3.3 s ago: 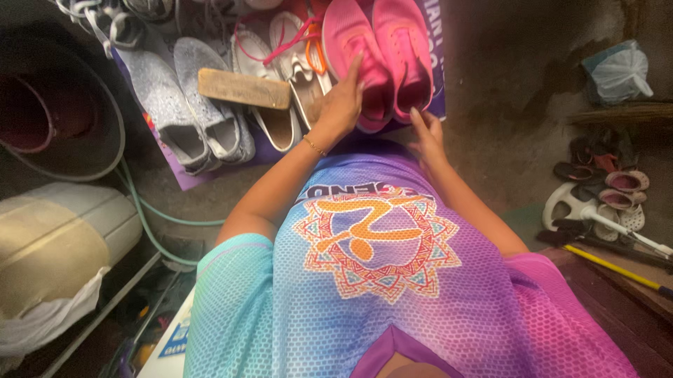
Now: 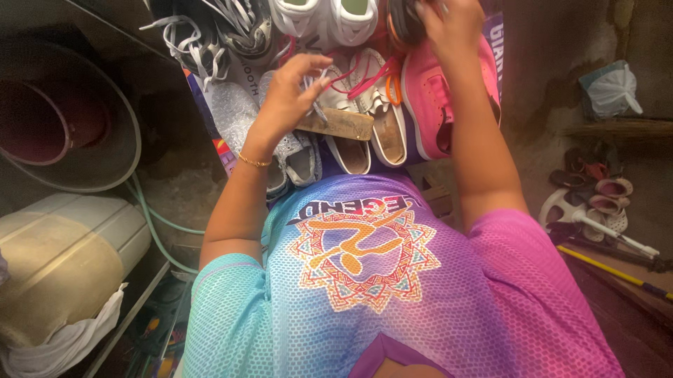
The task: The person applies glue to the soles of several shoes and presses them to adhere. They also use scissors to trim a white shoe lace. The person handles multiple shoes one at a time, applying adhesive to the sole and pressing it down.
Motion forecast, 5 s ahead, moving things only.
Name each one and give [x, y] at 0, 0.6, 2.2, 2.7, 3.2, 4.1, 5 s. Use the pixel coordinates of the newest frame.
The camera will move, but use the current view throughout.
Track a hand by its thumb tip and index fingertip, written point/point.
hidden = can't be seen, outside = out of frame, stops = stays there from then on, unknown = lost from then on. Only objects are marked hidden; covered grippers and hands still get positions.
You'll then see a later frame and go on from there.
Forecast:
black sneaker with orange accents: hidden [377, 85] [422, 44] [425, 49] [428, 56] [428, 56] hidden
white sneaker with tan patterned sole: [354, 19] [354, 19] [354, 19] [344, 22] [373, 76] [355, 133] [317, 160]
left hand: [327, 81]/[328, 62] [334, 84]/[338, 27] unknown

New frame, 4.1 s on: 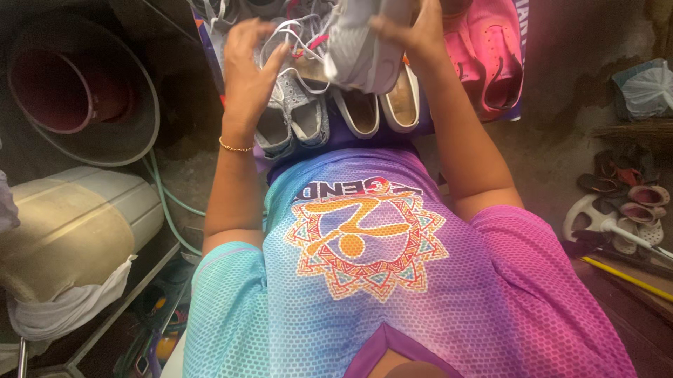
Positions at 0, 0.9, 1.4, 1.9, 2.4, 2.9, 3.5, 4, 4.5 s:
white sneaker with tan patterned sole: [366, 44] [322, 65] [318, 83] [331, 75] [318, 73] [339, 76] [356, 77] [343, 73] [344, 79]
left hand: [286, 47]/[271, 28] [284, 50]/[313, 21] [254, 31]/[286, 18] [325, 63]/[305, 21] [304, 78]/[320, 61] [314, 57]/[316, 28] [375, 90]/[319, 21] [358, 83]/[312, 25] [357, 89]/[322, 27]
right hand: [377, 26]/outside [355, 100]/[361, 29] [356, 103]/[352, 66] [351, 102]/[369, 69] [344, 118]/[370, 52] [355, 105]/[373, 42] [413, 54]/[380, 35] [375, 57]/[392, 28] [371, 54]/[381, 38]

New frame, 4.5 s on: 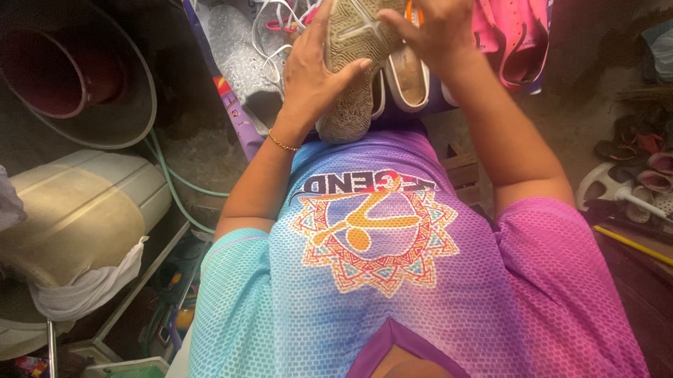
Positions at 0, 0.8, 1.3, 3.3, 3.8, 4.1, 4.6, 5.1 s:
white and yellow glue tube: hidden hidden hidden hidden hidden hidden [409, 14] [417, 27]
left hand: [366, 65]/outside [361, 70]/[354, 40] [353, 59]/[347, 53] [347, 52]/[342, 12] [343, 55]/[337, 15] [342, 55]/[335, 13] [349, 62]/[334, 11] [354, 49]/[335, 17]
right hand: [381, 25]/[391, 5] [364, 55]/[372, 41] [358, 59]/[367, 61] unknown

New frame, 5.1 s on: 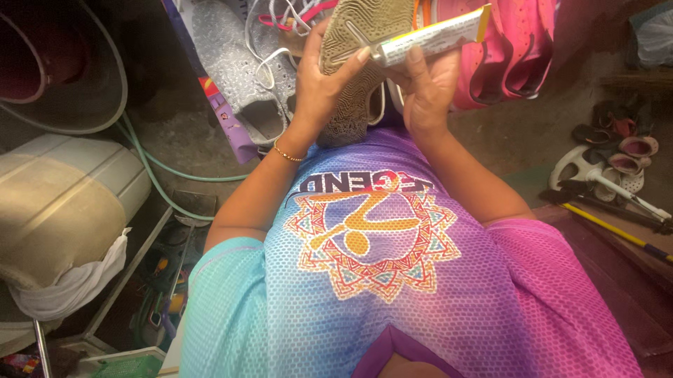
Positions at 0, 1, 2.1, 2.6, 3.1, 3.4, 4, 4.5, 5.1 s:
white sneaker with tan patterned sole: [359, 65] [366, 52] [364, 48] [367, 49] [364, 55] stops
white and yellow glue tube: [431, 38] [412, 54] [404, 53] [430, 47] [422, 51] [429, 42] [433, 11] [425, 8] [440, 19]
left hand: [364, 57]/[344, 21] [374, 76]/[339, 26] [377, 75]/[338, 25] [369, 74]/[337, 25] [371, 67]/[337, 21] [367, 62]/[337, 16] [367, 62]/[339, 17] [366, 60]/[338, 16] [370, 57]/[341, 17]
right hand: [416, 48]/[430, 28] [384, 66]/[410, 40] [377, 63]/[395, 43] [402, 59]/[420, 37] [395, 58]/[415, 41] [401, 55]/[413, 38] [404, 33]/outside [413, 20]/outside [462, 8]/[454, 9]

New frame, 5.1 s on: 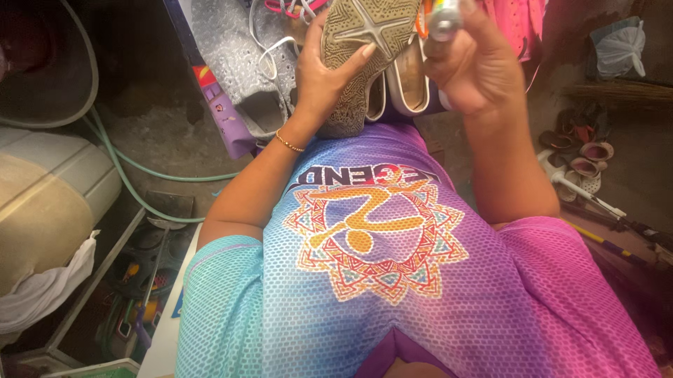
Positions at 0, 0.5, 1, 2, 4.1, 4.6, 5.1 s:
white sneaker with tan patterned sole: [362, 50] [372, 53] [369, 53] [367, 57] [382, 58] [374, 60] [366, 58]
white and yellow glue tube: [445, 16] [447, 19] [441, 19] [416, 18] [419, 21] [421, 16] [417, 15]
left hand: [371, 51]/[342, 8] [382, 39]/[362, 17] [378, 38]/[356, 14] [353, 36]/[338, 15] unknown
right hand: [468, 6]/[458, 7] [467, 11]/[453, 17] [459, 13]/[447, 11] [437, 13]/[421, 10] [432, 20]/[420, 18] [435, 17]/[417, 13] [430, 16]/[416, 8]

